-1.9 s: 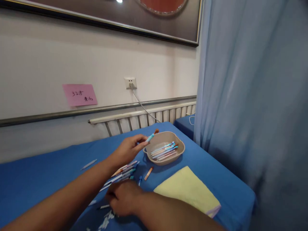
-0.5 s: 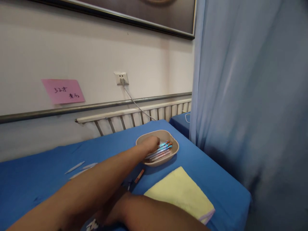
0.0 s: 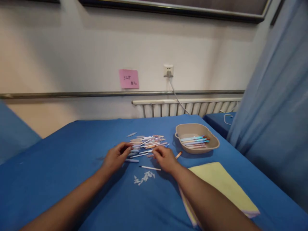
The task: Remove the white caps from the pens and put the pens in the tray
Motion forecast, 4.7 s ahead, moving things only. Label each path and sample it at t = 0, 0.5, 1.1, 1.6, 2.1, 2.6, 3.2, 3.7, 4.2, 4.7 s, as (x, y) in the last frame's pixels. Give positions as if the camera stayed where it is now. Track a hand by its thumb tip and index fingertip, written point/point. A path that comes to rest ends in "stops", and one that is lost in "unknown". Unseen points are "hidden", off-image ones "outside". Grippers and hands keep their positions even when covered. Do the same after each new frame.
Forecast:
left hand: (134, 148)/(134, 147) (127, 166)/(131, 163) (131, 170)/(133, 168) (129, 170)/(132, 167) (128, 164)/(132, 163) (138, 159)/(141, 159) (137, 157)/(140, 156) (137, 159)/(141, 155) (134, 158)/(136, 160) (132, 162)/(135, 149)
right hand: (154, 152)/(153, 155) (148, 157)/(148, 158) (146, 159)/(144, 157) (158, 153)/(157, 154) (158, 154)/(157, 153) (155, 155)/(154, 156) (151, 162)/(150, 156) (148, 160)/(146, 155) (143, 159)/(143, 158) (141, 158)/(141, 161)

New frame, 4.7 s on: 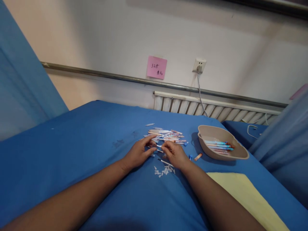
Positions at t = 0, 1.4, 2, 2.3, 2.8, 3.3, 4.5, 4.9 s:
translucent blue pen barrel: (153, 155) (146, 146) (149, 150) (148, 152) (152, 157) (154, 150) (150, 147) (152, 147)
white pen refill: (159, 146) (159, 147) (156, 151) (156, 154) (162, 156) (161, 144) (155, 136) (158, 139)
left hand: (155, 149)/(157, 137) (143, 146)/(143, 146) (148, 152)/(150, 150) (151, 154)/(152, 152) (153, 160)/(155, 159) (155, 156)/(155, 156) (152, 149)/(153, 148) (153, 152)/(155, 151)
right hand: (163, 147)/(162, 150) (164, 148)/(163, 151) (160, 149)/(158, 149) (161, 147)/(156, 146) (170, 142)/(160, 142) (185, 135)/(185, 135) (170, 158)/(168, 155) (169, 157)/(171, 156)

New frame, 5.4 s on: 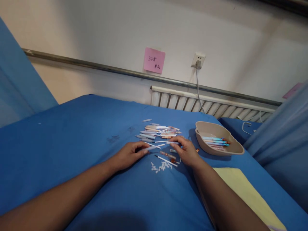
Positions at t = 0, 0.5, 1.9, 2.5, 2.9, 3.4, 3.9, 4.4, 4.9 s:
translucent blue pen barrel: (151, 148) (151, 149) (151, 149) (152, 150) (158, 152) (151, 143) (152, 144) (156, 148) (156, 149)
blue pen top: (172, 143) (170, 146) (164, 151) (166, 148) (167, 147) (157, 137) (158, 138) (166, 144) (165, 145)
left hand: (150, 151)/(153, 151) (149, 152)/(154, 150) (150, 146)/(149, 149) (151, 155)/(149, 152) (154, 157)/(155, 157) (152, 149)/(148, 147) (152, 151)/(148, 149) (153, 155)/(150, 153) (154, 154)/(150, 154)
right hand: (172, 144)/(169, 144) (170, 148)/(167, 147) (162, 153)/(159, 152) (160, 152)/(161, 147) (160, 156)/(161, 151) (180, 155)/(179, 156) (174, 157)/(169, 155) (171, 142)/(173, 138) (171, 142)/(172, 139)

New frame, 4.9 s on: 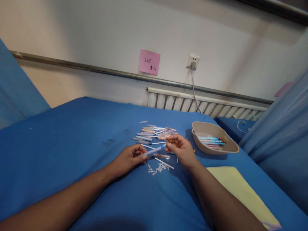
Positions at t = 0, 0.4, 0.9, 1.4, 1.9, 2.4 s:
right hand: (167, 144)/(169, 140) (167, 145)/(168, 141) (167, 145)/(168, 141) (166, 146)/(167, 142) (168, 146)/(161, 142) (171, 142)/(164, 139)

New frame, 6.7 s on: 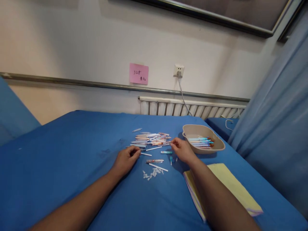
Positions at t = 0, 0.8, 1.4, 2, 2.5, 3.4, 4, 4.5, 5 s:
white pen refill: (146, 154) (146, 154) (146, 154) (146, 154) (146, 154) (143, 165) (143, 162) (158, 159) (161, 153)
left hand: (141, 151)/(141, 152) (139, 156)/(142, 155) (138, 155)/(140, 155) (133, 151)/(136, 146) (131, 151)/(133, 150) (137, 163)/(136, 165) (137, 161)/(136, 165) (153, 170)/(155, 170) (138, 159)/(139, 157)
right hand: (171, 144)/(171, 146) (157, 164)/(157, 163) (156, 165)/(157, 163) (155, 164)/(157, 163) (156, 163)/(158, 162) (155, 161)/(152, 160) (156, 157)/(155, 158) (155, 155)/(158, 159) (160, 149)/(162, 153)

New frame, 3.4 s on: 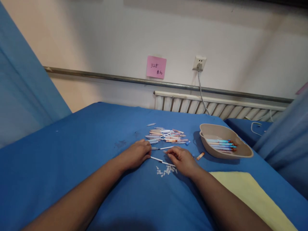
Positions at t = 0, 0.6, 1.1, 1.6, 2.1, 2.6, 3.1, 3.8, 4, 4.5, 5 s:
white pen refill: (156, 158) (156, 156) (172, 155) (175, 149) (175, 148) (175, 148) (175, 148) (176, 147) (176, 146) (175, 146) (177, 144)
translucent grey pen barrel: (154, 148) (154, 148) (154, 148) (153, 150) (148, 139) (155, 145) (154, 144) (140, 136) (140, 137) (147, 158) (147, 158)
left hand: (151, 156)/(150, 157) (151, 154)/(150, 157) (167, 166)/(168, 166) (152, 152)/(153, 150) (151, 139)/(152, 141) (156, 145)/(156, 142) (155, 149)/(155, 147) (142, 138)/(140, 137) (142, 138)/(141, 137) (148, 150)/(149, 149) (150, 148)/(150, 149)
right hand: (169, 156)/(165, 154) (170, 152)/(169, 153) (170, 151)/(173, 155) (176, 145)/(177, 149) (177, 143)/(177, 147) (176, 143)/(178, 146) (176, 144)/(177, 147) (178, 143)/(178, 146) (177, 143)/(178, 146) (177, 143)/(177, 147) (180, 142)/(179, 143)

